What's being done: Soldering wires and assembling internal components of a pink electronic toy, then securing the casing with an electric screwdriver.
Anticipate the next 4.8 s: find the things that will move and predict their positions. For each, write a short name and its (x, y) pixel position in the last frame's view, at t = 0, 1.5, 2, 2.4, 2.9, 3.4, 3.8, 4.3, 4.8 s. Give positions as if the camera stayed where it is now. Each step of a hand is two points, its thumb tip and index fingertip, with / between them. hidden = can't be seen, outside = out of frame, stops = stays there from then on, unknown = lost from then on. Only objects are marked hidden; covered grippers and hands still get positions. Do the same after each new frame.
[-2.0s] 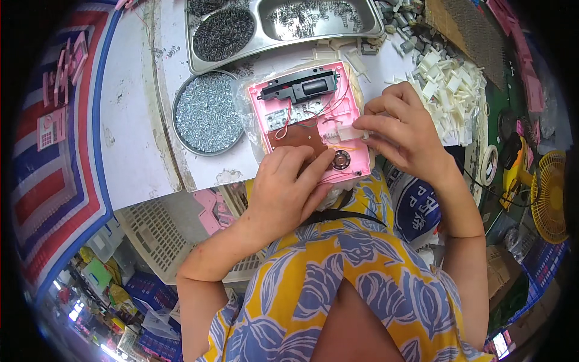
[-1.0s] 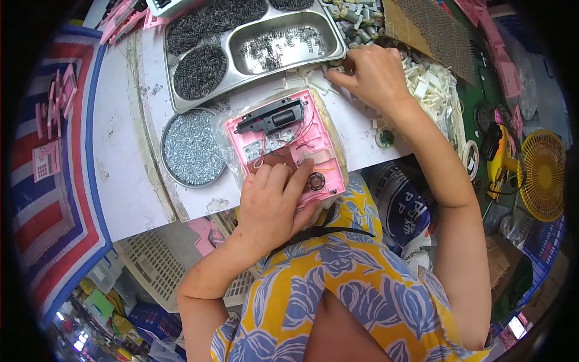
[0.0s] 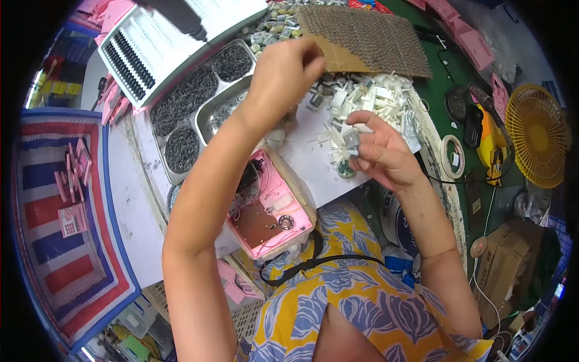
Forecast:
small silver motor: (352, 141) (349, 165) (313, 210) (307, 222) (304, 233) (313, 204) (302, 189) (279, 178) hidden
left hand: (322, 65)/(316, 59) (293, 216)/(297, 208) (303, 232)/(290, 208) (298, 231)/(285, 217) (293, 241)/(283, 236) (269, 203)/(261, 197) (246, 204)/(243, 202) (240, 205)/(237, 203) (239, 203)/(234, 194)
right hand: (362, 150)/(345, 126) (358, 171)/(344, 157) (315, 226)/(299, 199) (309, 226)/(296, 193) (303, 245)/(298, 224) (322, 214)/(313, 201) (307, 194)/(298, 180) (285, 180)/(280, 169) (264, 195)/(261, 189)

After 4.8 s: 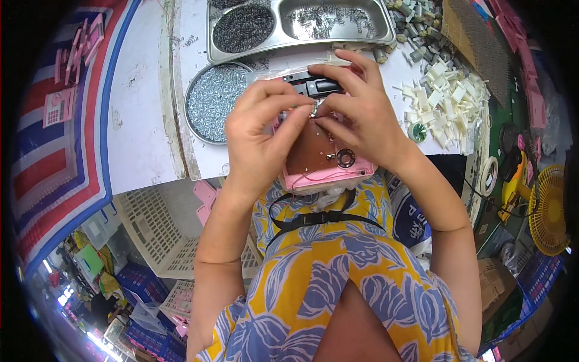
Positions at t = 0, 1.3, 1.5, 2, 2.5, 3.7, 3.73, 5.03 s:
pink toy casing with electronics: (315, 131) (317, 132) (317, 133) (317, 127) (321, 120) stops
black soldering iron: hidden hidden hidden hidden hidden (431, 159) (428, 157) (418, 159)
left hand: (301, 113)/(302, 100) (314, 128)/(311, 110) (320, 128)/(318, 111) (292, 117)/(280, 101) (339, 135)/(339, 132) (343, 116)/(339, 110) stops
right hand: (327, 118)/(329, 109) (332, 115)/(335, 108) (337, 115)/(341, 108) (353, 127)/(354, 118) (364, 149)/(360, 135) (430, 164)/(439, 151) (419, 163)/(431, 149) (406, 163)/(420, 150)

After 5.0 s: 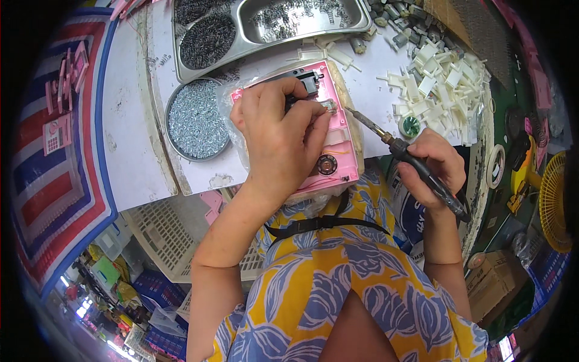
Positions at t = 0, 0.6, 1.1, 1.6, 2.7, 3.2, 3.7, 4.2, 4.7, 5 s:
black soldering iron: (409, 159) (404, 152) (394, 154) (394, 154) (395, 155) (395, 152) (433, 149) (447, 144) stops
right hand: (396, 164)/(411, 148) (389, 154)/(402, 136) (381, 156)/(396, 143) (379, 155)/(394, 141) (379, 155)/(393, 146) (381, 154)/(394, 143) (420, 151)/(439, 140) (436, 147)/(455, 138) stops

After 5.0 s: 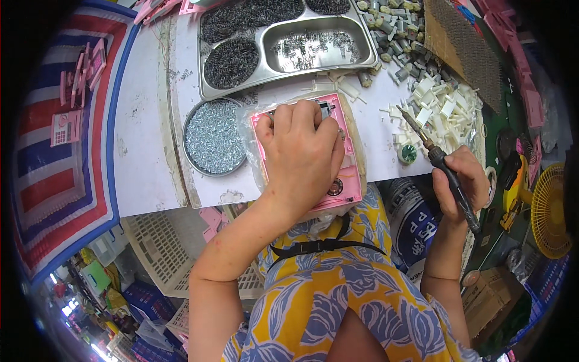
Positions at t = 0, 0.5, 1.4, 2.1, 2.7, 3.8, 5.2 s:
black soldering iron: (441, 164) (447, 161) (344, 116) (382, 121) (376, 169) (376, 163) (400, 166)
left hand: (336, 139)/(329, 134) (282, 168)/(272, 155) (308, 140)/(306, 136) (301, 139)/(294, 139) (301, 138)/(293, 142) (303, 136)/(292, 141) (299, 133)/(291, 140)
right hand: (431, 168)/(448, 160) (437, 165)/(454, 154) (320, 130)/(311, 90) (359, 139)/(364, 110) (367, 174)/(365, 159) (368, 166)/(359, 156) (396, 173)/(395, 155)

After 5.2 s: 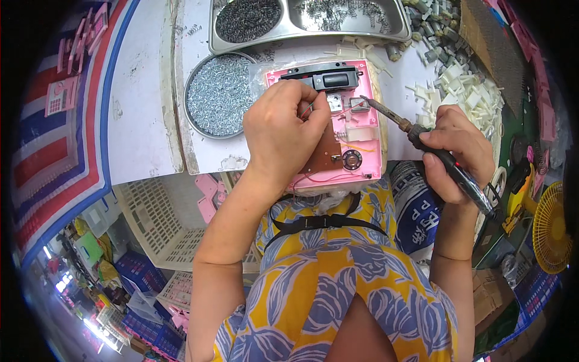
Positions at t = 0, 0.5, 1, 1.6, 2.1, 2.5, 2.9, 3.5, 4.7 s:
black soldering iron: (430, 148) (457, 150) (469, 161) (448, 179) (422, 188) (434, 184) (435, 188) (427, 189) (428, 185)
left hand: (319, 98)/(309, 104) (355, 168)/(355, 158) (353, 153)/(352, 144) (347, 152)/(348, 143) (346, 151)/(347, 143) (345, 151)/(345, 144) (345, 158)/(348, 149) (344, 162)/(342, 154) (349, 162)/(351, 153)
right hand: (424, 154)/(426, 135) (452, 159)/(456, 138) (463, 173)/(470, 152) (445, 192)/(449, 171) (414, 196)/(415, 179) (432, 194)/(432, 175) (433, 199)/(434, 179) (420, 200)/(419, 181) (418, 192)/(417, 175)

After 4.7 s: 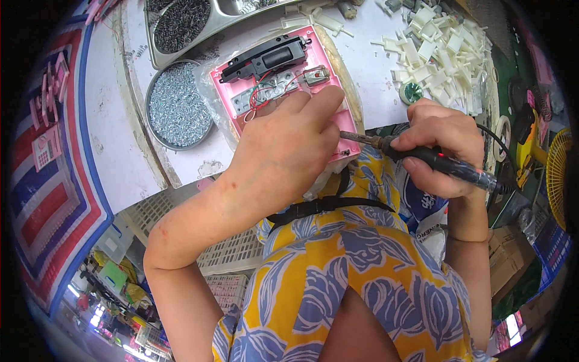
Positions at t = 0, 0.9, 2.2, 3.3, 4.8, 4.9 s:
pink toy casing with electronics: (285, 98) (293, 96) (283, 102) (296, 109) (293, 105) (289, 108)
black soldering iron: (416, 152) (551, 152) hidden hidden hidden hidden
left hand: (320, 142)/(321, 131) (305, 143)/(312, 132) (292, 127)/(299, 102) (279, 103)/(285, 87) (297, 155)/(319, 89) (298, 160)/(308, 74)
right hand: (406, 162)/(400, 142) (554, 140)/(553, 137) (356, 173)/(353, 146) (325, 73)/(341, 73) unknown

